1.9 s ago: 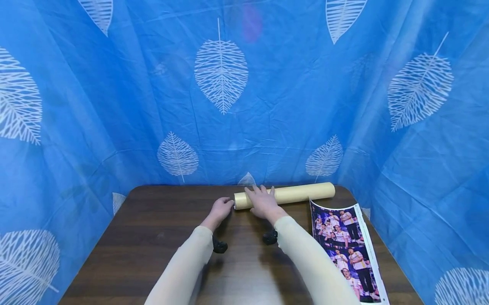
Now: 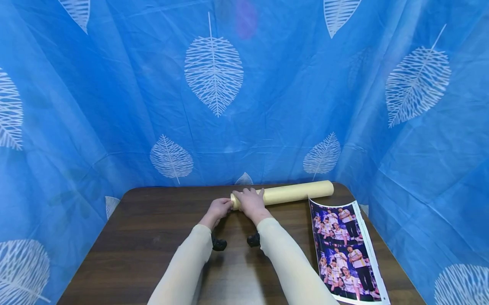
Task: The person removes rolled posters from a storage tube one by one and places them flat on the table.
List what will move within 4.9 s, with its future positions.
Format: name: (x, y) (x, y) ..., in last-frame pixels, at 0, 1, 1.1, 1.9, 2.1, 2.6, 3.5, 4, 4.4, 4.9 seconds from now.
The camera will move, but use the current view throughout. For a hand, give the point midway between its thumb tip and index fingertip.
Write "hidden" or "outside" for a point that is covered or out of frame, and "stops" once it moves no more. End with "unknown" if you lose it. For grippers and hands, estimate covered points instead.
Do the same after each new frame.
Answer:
left hand: (234, 203) (232, 207) (232, 207) (230, 206) (229, 206) (227, 206) (226, 206) (227, 205) (227, 205) (222, 206)

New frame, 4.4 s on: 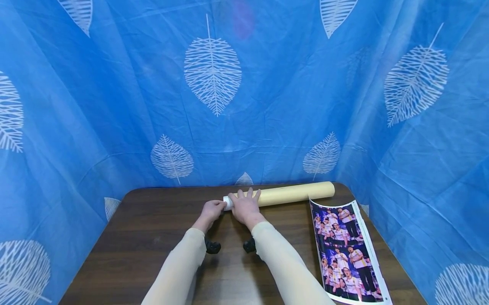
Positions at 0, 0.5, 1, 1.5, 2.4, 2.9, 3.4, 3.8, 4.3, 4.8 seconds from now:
white rolled poster: (227, 203) (225, 204) (225, 203) (224, 203) (221, 205) (220, 205) stops
left hand: (226, 205) (222, 206) (225, 206) (223, 206) (215, 206) (212, 206) (208, 205) stops

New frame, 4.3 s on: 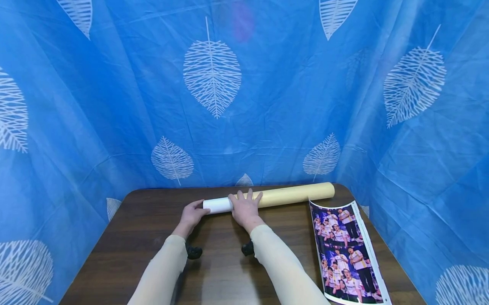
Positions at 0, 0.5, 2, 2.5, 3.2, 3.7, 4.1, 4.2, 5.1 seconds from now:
left hand: (207, 206) (206, 206) (205, 206) (203, 206) (200, 207) (199, 207) (197, 208) stops

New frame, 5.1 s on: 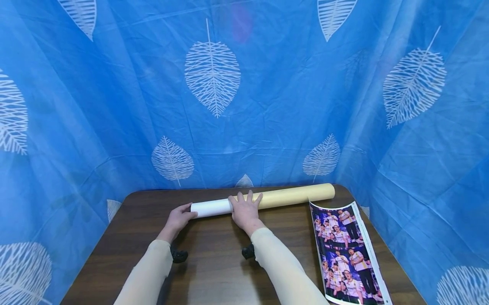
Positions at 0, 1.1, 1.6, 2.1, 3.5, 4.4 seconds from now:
left hand: (194, 209) (190, 208) (188, 209) (186, 209) (183, 210) (181, 209)

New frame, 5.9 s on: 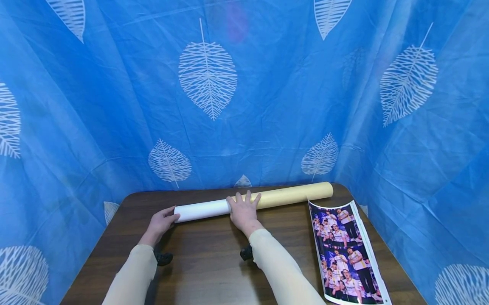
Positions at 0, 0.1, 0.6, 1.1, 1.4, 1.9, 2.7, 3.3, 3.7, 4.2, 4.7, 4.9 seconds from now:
white rolled poster: (202, 211) (202, 211) (201, 211) (200, 211) (200, 211) (199, 211) (197, 213) (196, 213) (196, 212) (194, 213) stops

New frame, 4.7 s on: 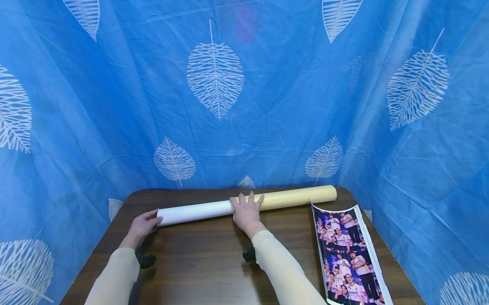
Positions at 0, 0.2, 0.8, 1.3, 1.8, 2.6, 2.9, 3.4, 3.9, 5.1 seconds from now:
white rolled poster: (195, 213) (195, 213) (194, 213) (192, 214) (191, 215) (187, 215) (182, 213) (180, 211) (180, 203) (184, 184)
left hand: (159, 214) (158, 215) (157, 215) (155, 216) (151, 217) (145, 217) (139, 217) (134, 212) (133, 201) (135, 171)
right hand: (234, 207) (234, 207) (234, 208) (234, 208) (234, 208) (234, 208) (234, 208) (233, 207) (234, 205) (220, 187)

